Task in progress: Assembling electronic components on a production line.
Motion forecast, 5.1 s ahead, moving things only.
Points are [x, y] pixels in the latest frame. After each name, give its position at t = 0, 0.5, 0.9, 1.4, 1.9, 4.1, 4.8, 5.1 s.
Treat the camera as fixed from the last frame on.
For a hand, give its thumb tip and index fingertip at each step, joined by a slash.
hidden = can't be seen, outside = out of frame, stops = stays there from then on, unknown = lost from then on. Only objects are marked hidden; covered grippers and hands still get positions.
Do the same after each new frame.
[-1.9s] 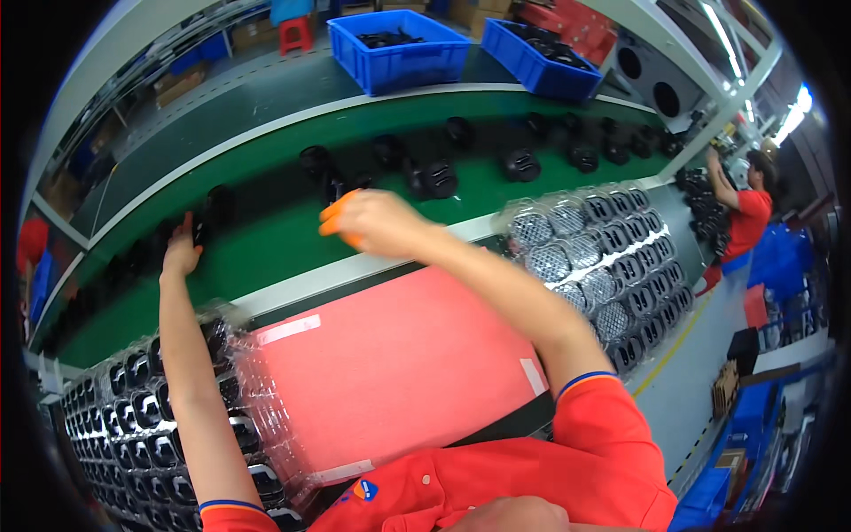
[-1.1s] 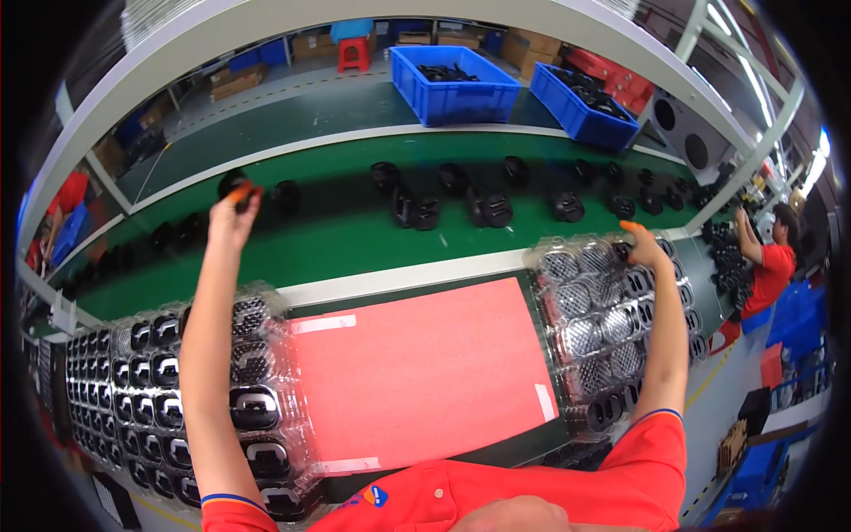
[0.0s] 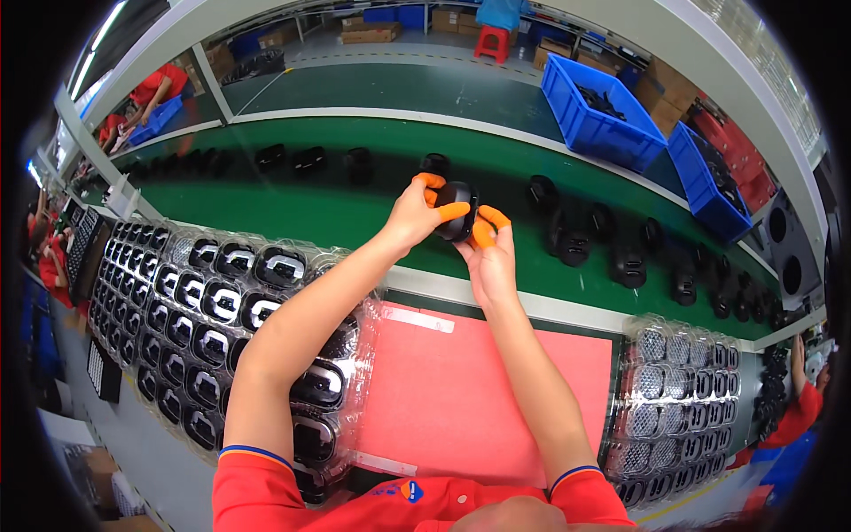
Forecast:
glossy black case shell: [452, 210] [458, 212] [462, 209] [470, 219] [504, 230] [576, 253] stops
black earbud case insert: [469, 219] [474, 229] [479, 226] [504, 227] hidden [591, 267] stops
glossy black case shell: [308, 160] [308, 160] [308, 160] [308, 160] [308, 160] [461, 203] [485, 230] [461, 215]
black earbud case insert: hidden hidden hidden hidden hidden [511, 228] [496, 246] [497, 229]
left hand: [464, 207]/[440, 186] [466, 225]/[450, 187] [461, 221]/[455, 183] [425, 176]/[422, 155] [337, 187]/[339, 156] [460, 200]/[450, 179] [477, 246]/[476, 198] [452, 188]/[459, 178]
right hand: [480, 224]/[480, 205] [473, 231]/[479, 205] [466, 231]/[473, 201] [506, 226]/[507, 206] [511, 217]/[515, 199] [525, 221]/[496, 206] [487, 231]/[489, 213] [508, 223]/[510, 206]

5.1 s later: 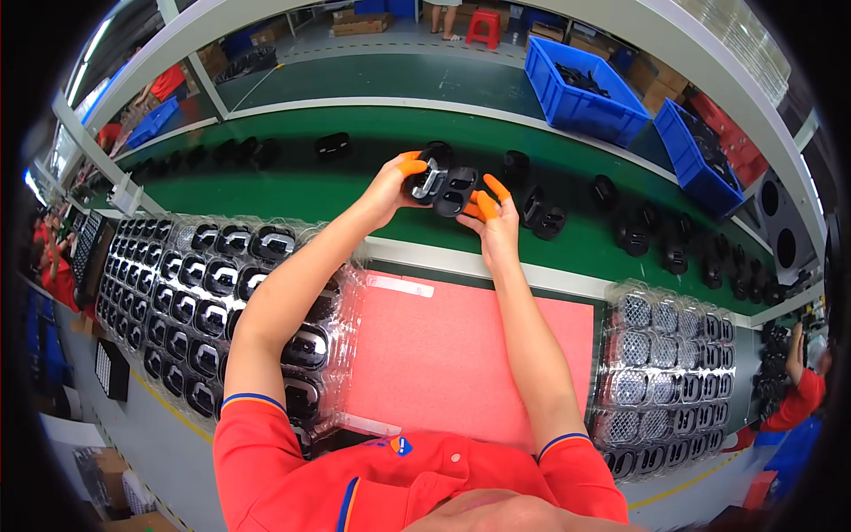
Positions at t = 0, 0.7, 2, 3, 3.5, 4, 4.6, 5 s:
glossy black case shell: [424, 182] [443, 203] [562, 215] stops
black earbud case insert: [455, 192] [466, 205] [642, 243] stops
glossy black case shell: [332, 144] [332, 144] [372, 125] [399, 181] [429, 181] [419, 172] [307, 178] [335, 182]
black earbud case insert: hidden hidden [687, 379] [449, 191] [442, 197] [448, 186] [325, 180] [354, 185]
left hand: [425, 163]/[433, 155] [417, 171]/[414, 156] [381, 148]/[372, 126] [438, 173]/[425, 154] [443, 193]/[434, 158] [431, 183]/[431, 153] [304, 154]/[311, 152] [321, 174]/[324, 160]
right hand: [481, 194]/[485, 179] [479, 205]/[487, 191] [694, 387]/[695, 356] [465, 192]/[476, 169] [448, 202]/[459, 174] [461, 190]/[467, 170] [455, 208]/[443, 195] [455, 212]/[447, 199]

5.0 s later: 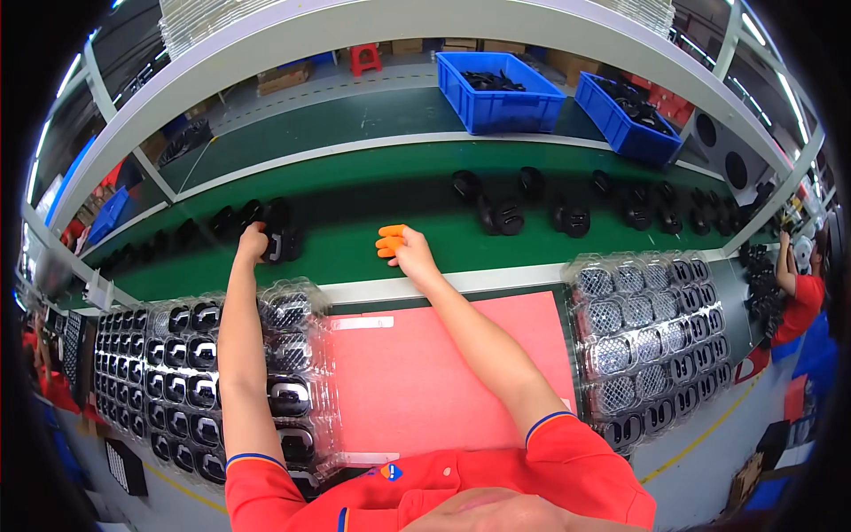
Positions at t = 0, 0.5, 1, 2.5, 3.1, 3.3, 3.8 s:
glossy black case shell: [273, 246] [330, 239] stops
black earbud case insert: [290, 245] [349, 238] stops
left hand: [267, 239]/[266, 225] [274, 215]/[274, 204] [280, 214]/[284, 207] [283, 217]/[286, 210] stops
right hand: [394, 243]/[384, 233] [369, 270]/[363, 261] [361, 274]/[361, 247] [358, 282]/[357, 254] [361, 276]/[363, 258] [363, 274]/[367, 259] [364, 268]/[371, 256]

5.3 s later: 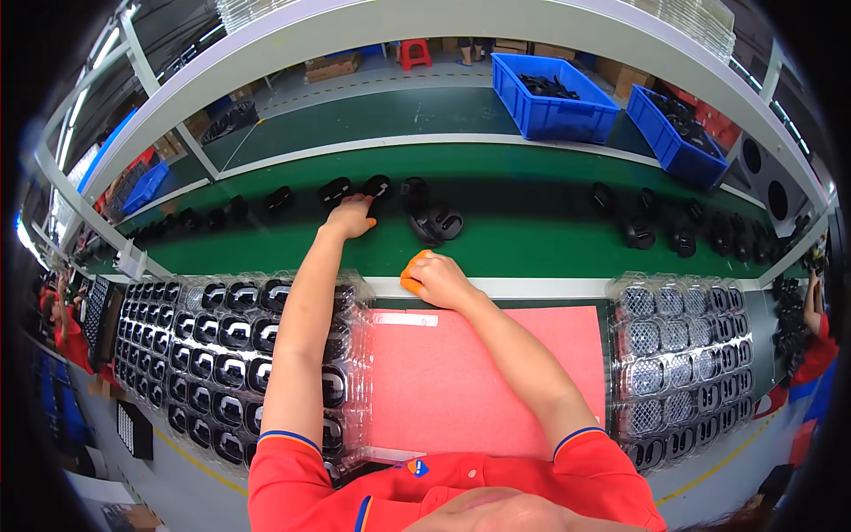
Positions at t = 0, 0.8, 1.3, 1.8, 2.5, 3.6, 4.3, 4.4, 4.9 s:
glossy black case shell: [376, 186] [377, 189] [387, 188] [394, 194] [387, 202] [390, 332] [408, 323] [402, 327] hidden
glossy black case shell: [335, 190] [354, 183] [361, 184] [374, 185] [378, 191] [291, 251] [312, 334] [315, 335] [321, 294]
left hand: [371, 223]/[369, 199] [353, 205]/[347, 193] [358, 204]/[346, 198] [365, 205]/[361, 199] [359, 209]/[364, 205] [306, 249]/[294, 243] [310, 293]/[312, 306] [306, 293]/[310, 307] [347, 263]/[339, 252]

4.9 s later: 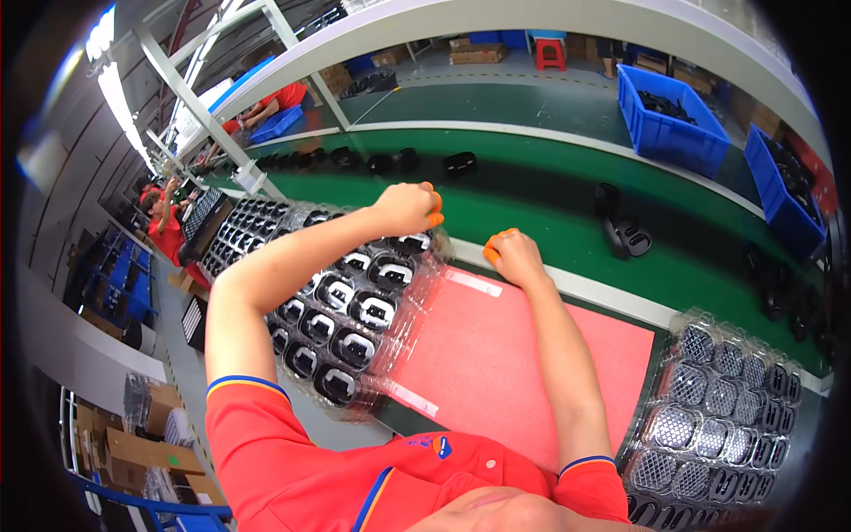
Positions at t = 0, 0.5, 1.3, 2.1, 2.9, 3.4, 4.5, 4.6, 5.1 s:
left hand: [439, 221]/[436, 211] [514, 247]/[551, 236] [518, 244]/[549, 230] [519, 244]/[548, 231] [517, 243]/[546, 232] [518, 243]/[551, 231] [517, 218]/[550, 204] [520, 214]/[550, 200] [539, 210]/[543, 182]
right hand: [491, 252]/[494, 251] [508, 243]/[508, 224] [513, 245]/[513, 230] [520, 245]/[520, 241] [518, 246]/[520, 242] [520, 245]/[521, 242] [517, 238]/[519, 232] [519, 234]/[520, 229] [687, 261]/[680, 257]

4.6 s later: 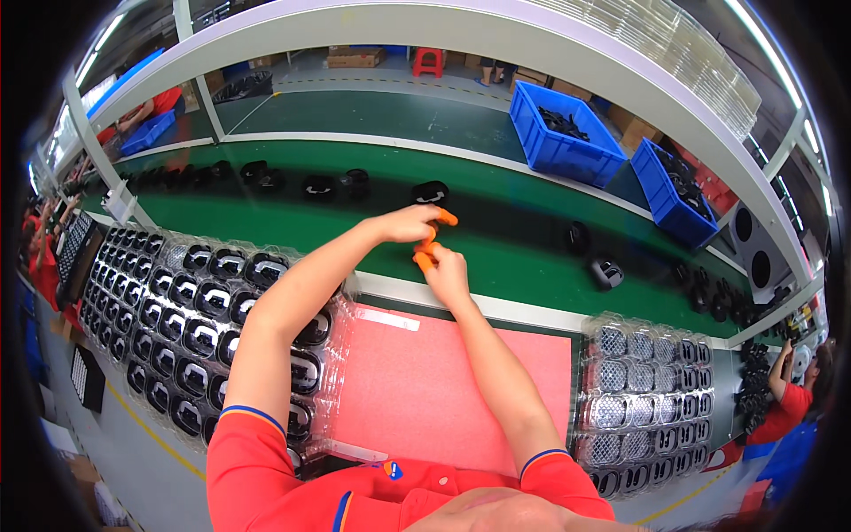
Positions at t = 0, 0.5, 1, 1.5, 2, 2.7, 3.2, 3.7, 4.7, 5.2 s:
glossy black case shell: [429, 193] [429, 193] [470, 201] [474, 222] [452, 176] [448, 231] [465, 240] [468, 238] [428, 238] [423, 244]
black earbud case insert: hidden hidden hidden hidden [669, 437] [501, 253] [473, 248] [470, 251] [448, 243] [431, 224]
left hand: [421, 237]/[451, 220] [432, 228]/[435, 198] [433, 224]/[438, 199] [420, 230]/[437, 193] [445, 195]/[436, 171] [452, 215]/[453, 215] [467, 252]/[459, 218] [469, 259]/[470, 219] [423, 215]/[424, 205] [402, 211]/[411, 174]
right hand: [420, 258]/[420, 252] [591, 270]/[582, 265] [675, 326]/[674, 320] [692, 385]/[693, 363] [663, 450]/[674, 416] [514, 245]/[509, 238] [485, 247]/[486, 226] [478, 249]/[480, 229] [486, 244]/[479, 235] [637, 304]/[634, 288]

